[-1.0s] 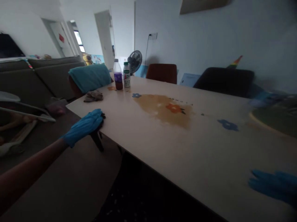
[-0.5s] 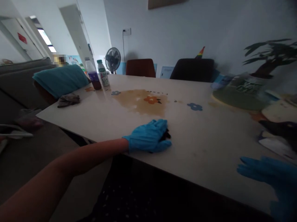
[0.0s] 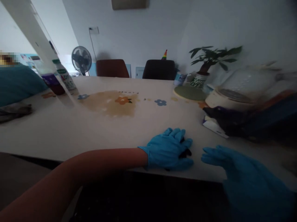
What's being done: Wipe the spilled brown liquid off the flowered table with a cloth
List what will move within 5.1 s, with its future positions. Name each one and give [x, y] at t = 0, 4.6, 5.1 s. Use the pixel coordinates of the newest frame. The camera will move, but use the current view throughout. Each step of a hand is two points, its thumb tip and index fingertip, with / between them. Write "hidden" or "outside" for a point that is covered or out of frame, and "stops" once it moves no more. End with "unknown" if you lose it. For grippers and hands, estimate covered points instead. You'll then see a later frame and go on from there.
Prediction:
black cleaning cloth: [183, 152] [185, 162] [201, 148]
right hand: [232, 165]/[212, 150] [177, 160]/[179, 138] [200, 144]/[202, 135]

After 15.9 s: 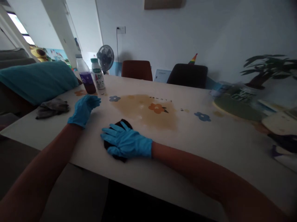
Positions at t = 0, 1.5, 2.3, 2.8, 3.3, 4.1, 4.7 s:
black cleaning cloth: [119, 141] [184, 122] [174, 132] [167, 106] [182, 122] [172, 115] [166, 110]
left hand: [89, 97]/[93, 97] [87, 100]/[91, 100] [90, 100]/[92, 101] [89, 100]/[92, 103] [90, 100]/[94, 102] stops
right hand: [106, 150]/[101, 135] [175, 122]/[173, 114] [165, 133]/[160, 122] [159, 103]/[158, 99] [177, 122]/[173, 113] unknown

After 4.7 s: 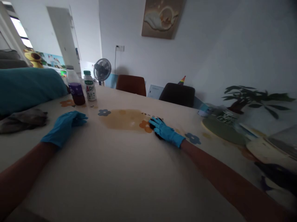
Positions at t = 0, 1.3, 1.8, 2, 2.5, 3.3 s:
black cleaning cloth: [156, 127] [141, 120] [157, 130] [156, 136] [127, 135] [116, 115]
right hand: [154, 129]/[147, 122] [137, 118]/[136, 113] [153, 129]/[150, 122] [150, 136]/[148, 127] [125, 138]/[113, 131] [112, 112]/[113, 108]

